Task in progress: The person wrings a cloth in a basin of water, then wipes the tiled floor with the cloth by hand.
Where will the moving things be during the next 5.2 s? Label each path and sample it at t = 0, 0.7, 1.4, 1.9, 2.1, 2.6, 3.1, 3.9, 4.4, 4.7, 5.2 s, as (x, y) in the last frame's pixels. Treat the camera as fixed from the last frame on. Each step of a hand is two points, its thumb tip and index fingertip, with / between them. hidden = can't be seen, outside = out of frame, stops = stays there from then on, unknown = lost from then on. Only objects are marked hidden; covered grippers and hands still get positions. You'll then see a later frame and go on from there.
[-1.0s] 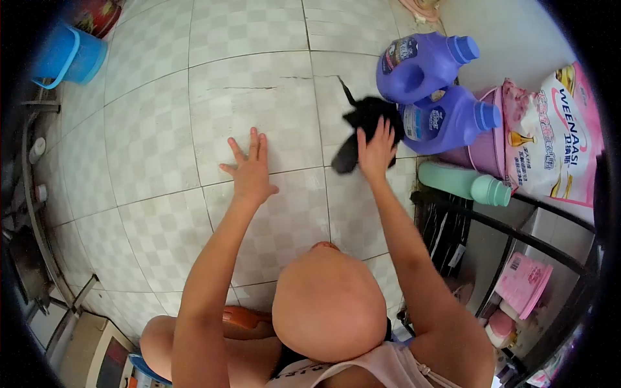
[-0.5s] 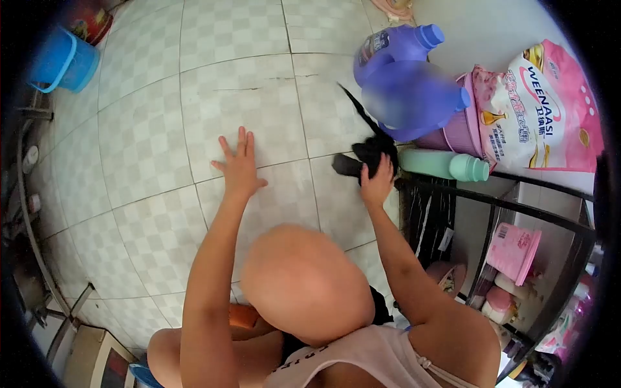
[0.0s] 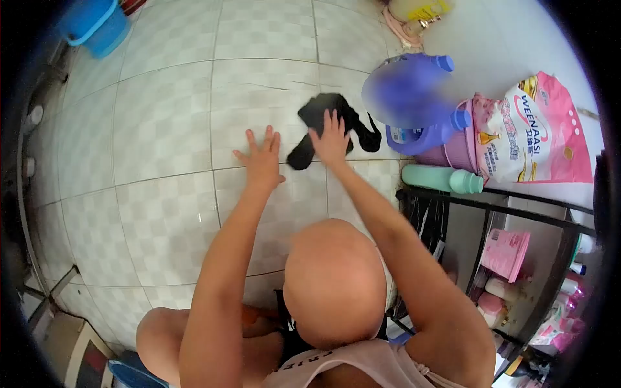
black cloth: (327, 120) (334, 131) (370, 50) (337, 83) (339, 72) (315, 26) (294, 61) (290, 92) (243, 7) (250, 63) (212, 41)
left hand: (279, 181)/(276, 133) (236, 184)/(238, 147) (281, 130)/(281, 92) (282, 131)/(284, 91) (281, 128)/(282, 88) (282, 129)/(283, 86) (247, 138)/(241, 93) (232, 138)/(223, 96) (229, 139)/(220, 97) (226, 140)/(217, 102) (204, 153)/(193, 111)
right hand: (307, 131)/(326, 108) (313, 155)/(336, 126) (360, 46)/(377, 45) (326, 101)/(340, 81) (327, 86)/(342, 66) (304, 35)/(316, 20) (286, 83)/(294, 57) (289, 132)/(285, 99) (225, 19)/(238, 2) (252, 98)/(247, 69) (203, 64)/(201, 36)

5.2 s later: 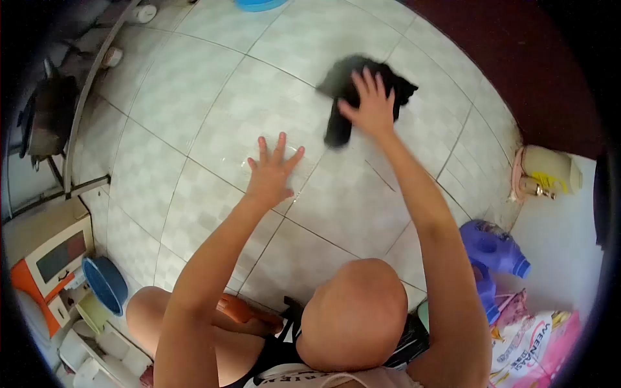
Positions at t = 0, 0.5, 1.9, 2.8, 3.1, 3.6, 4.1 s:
black cloth: (364, 87) (343, 119) (251, 216) (197, 102) (169, 116) (126, 180) (114, 144)
left hand: (288, 195)/(303, 151) (290, 191)/(303, 144) (186, 225)/(197, 201) (152, 239)/(140, 209) (160, 249)/(147, 226) (151, 264)/(131, 244) (147, 259)/(126, 235)
right hand: (341, 105)/(357, 73) (327, 160)/(332, 127) (256, 247)/(241, 221) (188, 120)/(191, 93) (160, 128)/(165, 102) (141, 189)/(125, 176) (115, 155)/(110, 138)

